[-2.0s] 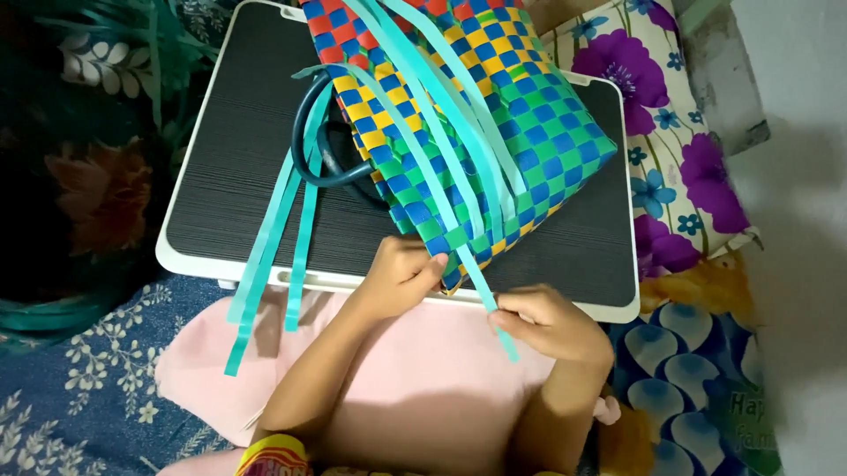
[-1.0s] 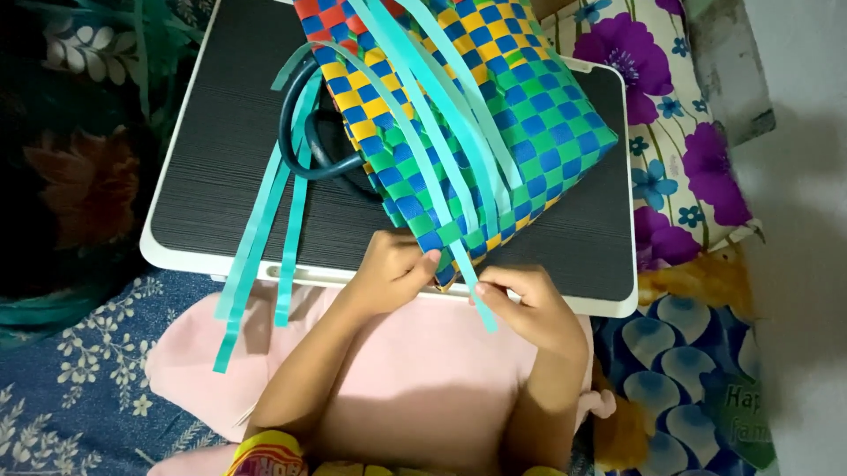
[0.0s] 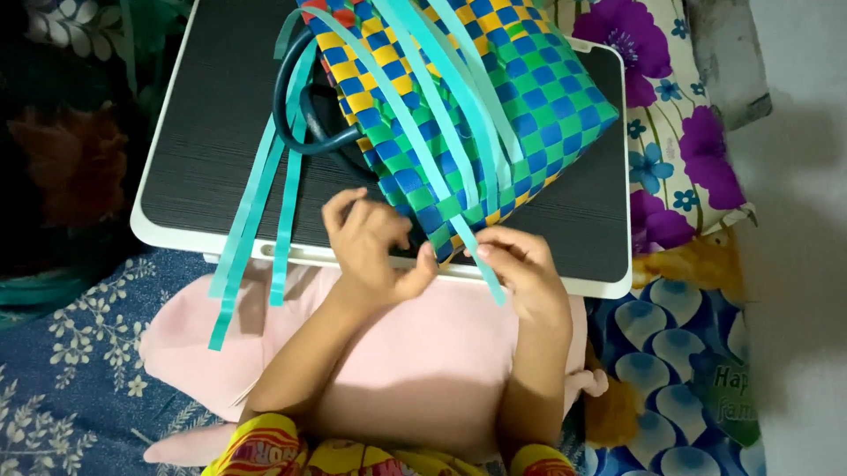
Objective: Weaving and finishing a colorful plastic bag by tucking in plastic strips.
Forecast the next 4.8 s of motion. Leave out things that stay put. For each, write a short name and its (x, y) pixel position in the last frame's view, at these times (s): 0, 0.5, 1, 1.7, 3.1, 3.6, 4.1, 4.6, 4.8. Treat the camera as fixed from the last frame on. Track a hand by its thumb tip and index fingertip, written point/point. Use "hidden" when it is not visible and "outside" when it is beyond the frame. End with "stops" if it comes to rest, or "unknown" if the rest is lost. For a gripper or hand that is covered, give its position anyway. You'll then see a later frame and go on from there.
light turquoise plastic strip: (406, 122) (401, 129) (398, 127) (396, 127) (401, 122) (394, 120) stops
left hand: (435, 244)/(415, 238) (458, 244)/(461, 241) (446, 234)/(450, 244) (471, 267)/(470, 270) (446, 239)/(449, 252) (416, 232)/(410, 235) (383, 215)/(378, 204) (429, 226)/(432, 243) (429, 226)/(419, 240)

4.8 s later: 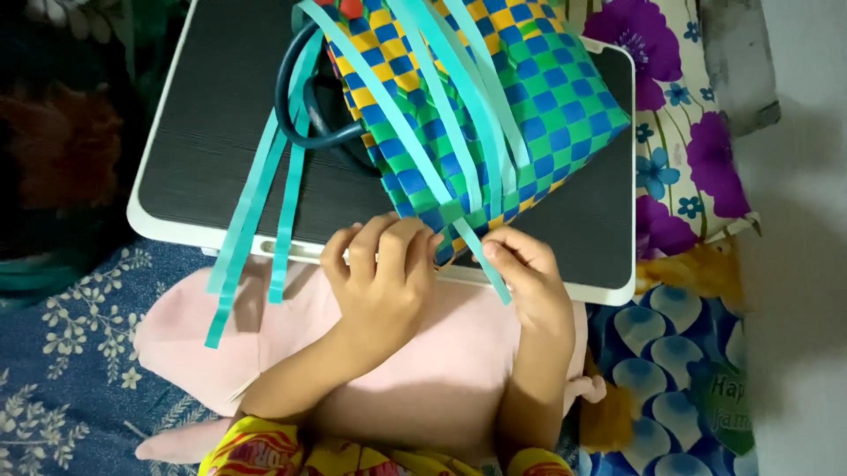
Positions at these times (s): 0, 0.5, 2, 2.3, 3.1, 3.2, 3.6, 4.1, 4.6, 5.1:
colorful woven plastic bag: (474, 106) (464, 92) (485, 72) (480, 69) (465, 81) (465, 85) (466, 88) (469, 90) (473, 88) (473, 83)
light turquoise plastic strip: (397, 122) (385, 100) (435, 70) (410, 75) (413, 77) (414, 81) (406, 81) (394, 80) (399, 79) (396, 70)
left hand: (437, 230)/(426, 243) (376, 191)/(386, 208) outside (411, 9)/outside (387, 105)/(357, 126) (387, 107)/(358, 125) (389, 109)/(362, 122) stops
right hand: (487, 244)/(480, 254) (483, 243)/(479, 253) (469, 239)/(471, 256) (469, 241)/(471, 259) (472, 297)/(487, 314) (472, 288)/(484, 306) (479, 274)/(485, 304) (474, 230)/(460, 255) (488, 241)/(459, 238) (506, 249)/(469, 243)

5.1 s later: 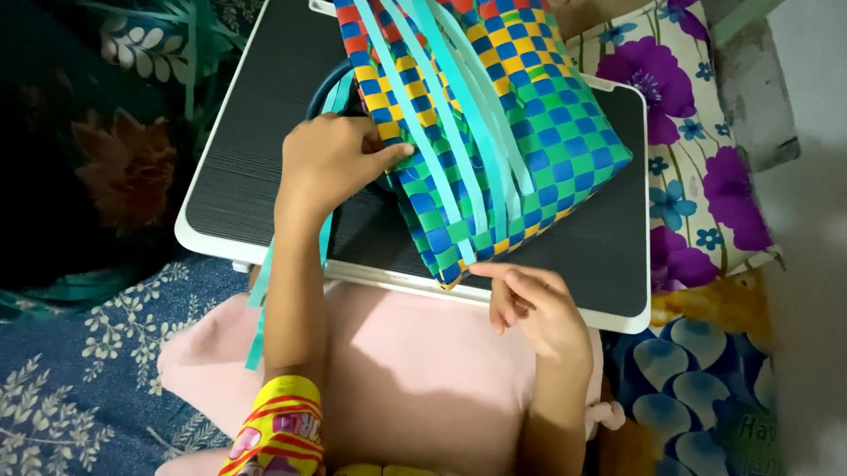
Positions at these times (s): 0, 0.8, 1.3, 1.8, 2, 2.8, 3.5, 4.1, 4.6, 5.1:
turquoise plastic strip: (257, 344) (257, 344) (257, 344) (257, 344) (257, 344) (257, 344) (257, 344) (289, 214) (290, 205) (264, 83)
left hand: (406, 149)/(376, 157) (405, 150)/(378, 155) (405, 150)/(378, 158) (406, 153)/(378, 159) (409, 153)/(368, 161) (408, 154)/(364, 167) (411, 154)/(365, 166) (301, 141)/(273, 137) (279, 154)/(278, 148) (244, 118)/(240, 127)
right hand: (508, 275)/(474, 269) (515, 276)/(480, 268) (515, 277)/(477, 265) (521, 277)/(468, 248) (508, 276)/(468, 249) (487, 299)/(458, 248) (498, 302)/(469, 243) (494, 296)/(481, 296) stops

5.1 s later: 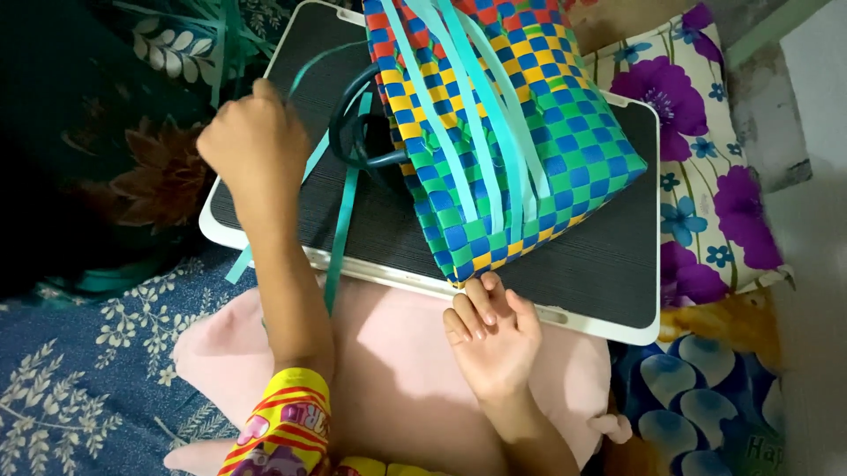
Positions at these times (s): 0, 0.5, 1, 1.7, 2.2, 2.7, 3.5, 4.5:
turquoise plastic strip: (299, 79) (392, 93) (441, 132) (418, 151) (507, 204) (575, 343) hidden (607, 322)
left hand: (276, 113)/(272, 121) (407, 102)/(378, 101) (440, 139)/(431, 107) (374, 104)/(370, 77) (537, 252)/(500, 264) (553, 370)/(531, 370) (478, 321)/(454, 299) (484, 286)/(508, 235)
right hand: (505, 292)/(492, 293) (506, 293)/(493, 295) (472, 310)/(463, 269) (555, 292)/(548, 312) (617, 384)/(632, 374) (575, 378)/(585, 347) (751, 465)/outside (577, 241)/(562, 265)

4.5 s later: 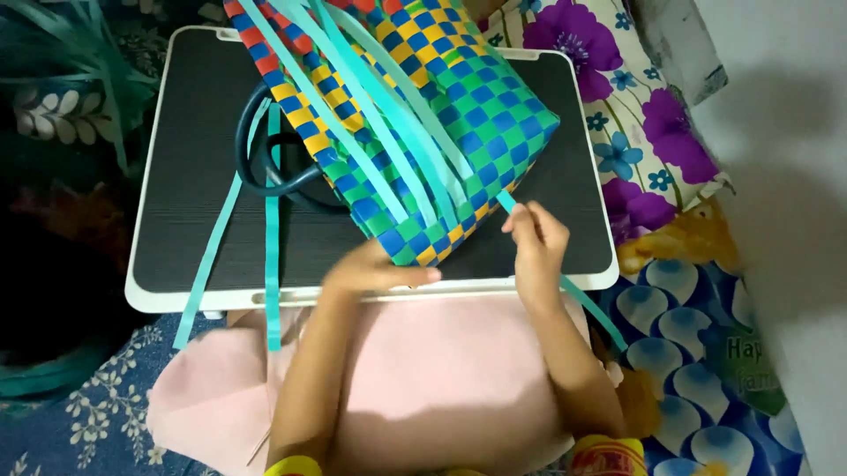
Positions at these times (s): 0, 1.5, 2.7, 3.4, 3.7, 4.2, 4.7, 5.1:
colorful woven plastic bag: (400, 112) (403, 128) (414, 122) (420, 123) (415, 125) stops
turquoise plastic strip: (562, 280) (498, 218) (498, 240) (486, 207) (465, 198) (453, 168) (458, 154) (473, 144)
left hand: (437, 279)/(449, 221) (407, 280)/(425, 253) (397, 277)/(428, 236) (382, 265)/(401, 207) (371, 265)/(387, 210) (371, 266)/(380, 207) (377, 264)/(386, 199) (374, 261)/(383, 200)
right hand: (516, 209)/(508, 237) (506, 217)/(495, 249) (500, 249)/(482, 260) (492, 242)/(480, 266) (492, 263)/(482, 286) (502, 275)/(496, 304) (476, 251)/(473, 265) (473, 261)/(466, 274)

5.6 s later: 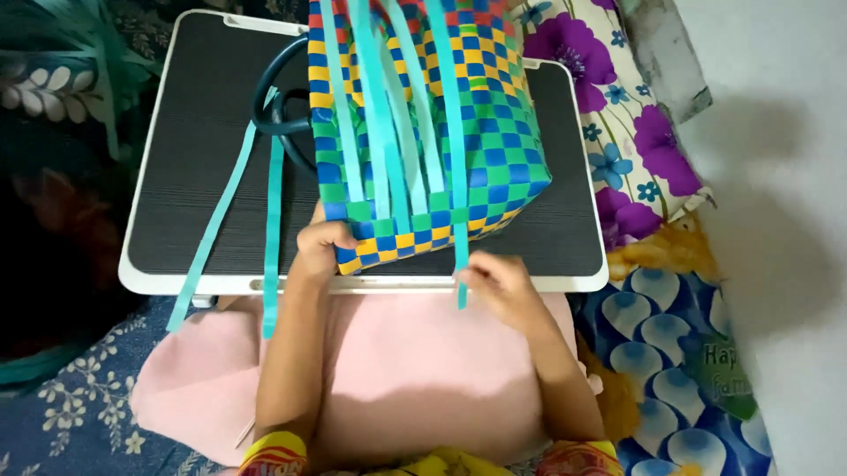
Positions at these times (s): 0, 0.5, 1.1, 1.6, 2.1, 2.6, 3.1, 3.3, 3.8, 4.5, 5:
turquoise plastic strip: (455, 132) (456, 134) (448, 111) (471, 108) (467, 107) (458, 102) (449, 110) (450, 109) (453, 107) stops
left hand: (351, 246)/(362, 189) (348, 249)/(356, 199) (369, 253)/(389, 175) (377, 259)/(407, 180) (379, 258)/(404, 176) (377, 257)/(406, 177) (378, 256)/(405, 179) (380, 254)/(404, 179) (383, 253)/(404, 180) (384, 252)/(407, 183) (378, 258)/(407, 192)
right hand: (458, 275)/(458, 286) (449, 289)/(452, 303) (475, 245)/(468, 256) (485, 226)/(473, 244) (481, 238)/(468, 242) (494, 244)/(475, 233) (495, 265)/(483, 226) (496, 267)/(483, 224) (499, 259)/(480, 216) (483, 259)/(495, 275) (483, 269)/(473, 224)

